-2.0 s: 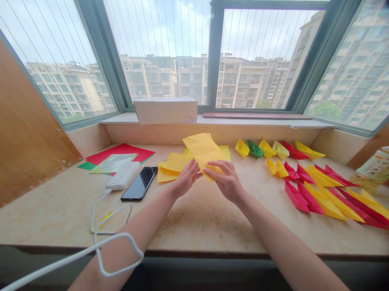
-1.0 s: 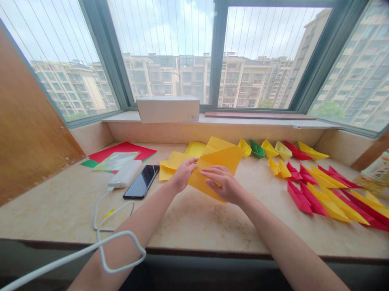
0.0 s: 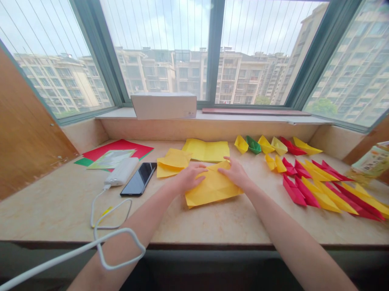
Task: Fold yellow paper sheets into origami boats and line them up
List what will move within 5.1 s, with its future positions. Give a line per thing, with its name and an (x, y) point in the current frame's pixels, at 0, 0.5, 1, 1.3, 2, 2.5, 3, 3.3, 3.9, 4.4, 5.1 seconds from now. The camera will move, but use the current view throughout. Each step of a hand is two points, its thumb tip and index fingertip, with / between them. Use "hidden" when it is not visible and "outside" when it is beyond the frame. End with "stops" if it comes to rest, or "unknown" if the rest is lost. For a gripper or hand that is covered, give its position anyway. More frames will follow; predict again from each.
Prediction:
creased golden-yellow origami paper: (213, 185) (209, 184) (206, 186) (206, 184) (207, 184) (208, 165) (212, 163) (209, 162) (203, 150) (208, 151) (213, 153)
left hand: (206, 178)/(211, 173) (205, 181)/(207, 177) (204, 179)/(208, 174) (204, 176)/(206, 166) (203, 164)/(198, 165) (199, 158)/(202, 157) (203, 160)/(204, 161) (202, 159)/(202, 158) (196, 155)/(194, 149) (205, 162)/(205, 156) (212, 170)/(214, 161)
right hand: (220, 169)/(224, 157) (221, 174)/(211, 170) (213, 180)/(210, 179) (212, 180)/(209, 165) (220, 161)/(222, 152) (229, 152)/(233, 141) (224, 159)/(223, 147) (225, 159)/(223, 146) (215, 170)/(207, 162) (212, 168)/(212, 167) (215, 163)/(217, 155)

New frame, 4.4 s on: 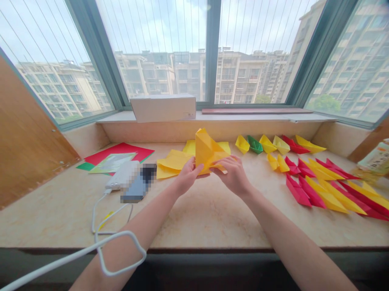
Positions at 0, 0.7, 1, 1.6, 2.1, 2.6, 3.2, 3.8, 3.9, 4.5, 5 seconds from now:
creased golden-yellow origami paper: (208, 152) (213, 154) (216, 154) (218, 156) (212, 158) (211, 158) (211, 158) (211, 152) (210, 154) (199, 150) (208, 152)
left hand: (206, 164)/(205, 157) (212, 172)/(214, 163) (211, 170)/(216, 164) (212, 169)/(217, 167) (216, 175)/(216, 174) (214, 168)/(218, 173) (221, 176)/(224, 173) (213, 166)/(216, 164) (217, 171)/(220, 170) (205, 161)/(211, 169) (208, 166)/(212, 179)
right hand: (213, 169)/(212, 169) (216, 164)/(218, 156) (218, 161)/(218, 161) (218, 160)/(218, 160) (215, 165)/(212, 163) (216, 161)/(214, 158) (219, 160)/(220, 147) (222, 155)/(214, 156) (223, 155)/(216, 161) (212, 164)/(210, 172) (213, 173)/(209, 180)

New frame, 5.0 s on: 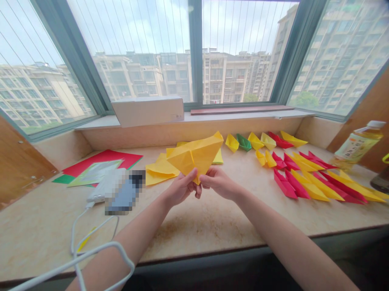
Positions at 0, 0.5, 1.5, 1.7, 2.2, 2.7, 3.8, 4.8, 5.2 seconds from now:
creased golden-yellow origami paper: (196, 155) (197, 157) (187, 154) (181, 154) (188, 155) (189, 156) (198, 162) (199, 164) (198, 166)
left hand: (196, 170)/(202, 182) (198, 174)/(202, 185) (198, 169)/(204, 180) (193, 165)/(198, 179) (194, 170)/(193, 190) (195, 172)/(196, 193) (200, 172)/(200, 180) (203, 175)/(203, 169) (202, 173)/(202, 171)
right hand: (201, 177)/(198, 184) (199, 181)/(199, 187) (199, 171)/(203, 182) (200, 170)/(204, 181) (196, 181)/(205, 196) (194, 183)/(202, 199) (204, 167)/(193, 181) (208, 164)/(210, 155) (208, 166)/(209, 165)

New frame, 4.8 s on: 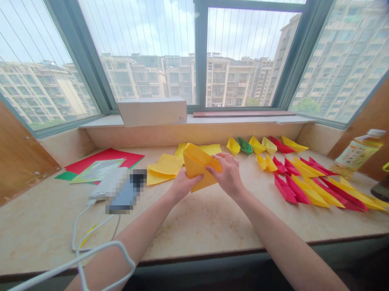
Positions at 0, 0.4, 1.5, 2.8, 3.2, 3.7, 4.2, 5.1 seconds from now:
creased golden-yellow origami paper: (201, 166) (200, 167) (190, 164) (202, 166) (198, 167) (187, 163) (180, 161) (193, 168)
left hand: (205, 176)/(204, 171) (204, 175)/(203, 173) (186, 161)/(189, 159) (201, 172)/(198, 189) (200, 169)/(199, 182) (192, 167)/(203, 164) (188, 161)/(189, 158) (181, 158)/(183, 158)
right hand: (210, 166)/(212, 157) (209, 168)/(211, 166) (206, 180)/(191, 165) (211, 163)/(209, 162) (207, 168)/(204, 171) (204, 175)/(194, 166) (199, 185)/(185, 173) (208, 169)/(208, 169)

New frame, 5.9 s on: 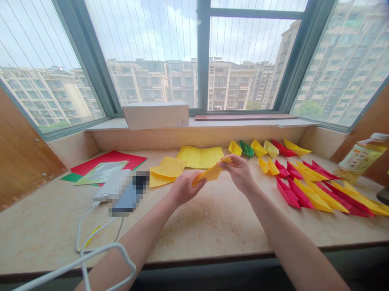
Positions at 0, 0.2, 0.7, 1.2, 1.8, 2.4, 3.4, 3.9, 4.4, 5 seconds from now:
creased golden-yellow origami paper: (211, 172) (209, 172) (205, 165) (208, 168) (209, 175) (209, 174) (208, 175) (208, 176) (207, 179) (217, 175)
left hand: (205, 181)/(207, 179) (206, 180)/(208, 179) (202, 174)/(201, 175) (207, 180)/(208, 171) (205, 182)/(206, 171) (206, 181)/(208, 171) (205, 180)/(207, 174) (204, 181)/(205, 178) (207, 177)/(207, 178) (200, 170)/(204, 163)
right hand: (219, 164)/(221, 162) (214, 166)/(215, 157) (214, 166)/(215, 158) (215, 165)/(213, 162) (217, 165)/(215, 172) (217, 163)/(220, 162) (217, 162)/(219, 157) (215, 162)/(216, 163) (216, 163)/(213, 161) (231, 154)/(227, 159)

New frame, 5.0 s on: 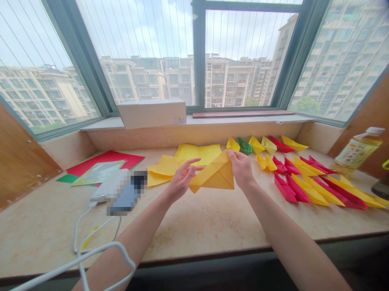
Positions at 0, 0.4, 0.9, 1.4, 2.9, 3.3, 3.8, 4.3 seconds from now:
left hand: (197, 168)/(201, 161) (200, 181)/(205, 165) (203, 181)/(206, 169) (200, 175)/(203, 164) (204, 181)/(209, 173) (205, 183)/(210, 174) (195, 174)/(201, 164) (199, 176)/(205, 163)
right hand: (228, 151)/(225, 157) (234, 150)/(231, 154) (232, 152)/(229, 156) (232, 150)/(229, 152) (235, 151)/(235, 149) (231, 154)/(233, 149) (228, 157)/(226, 153) (228, 155)/(227, 153)

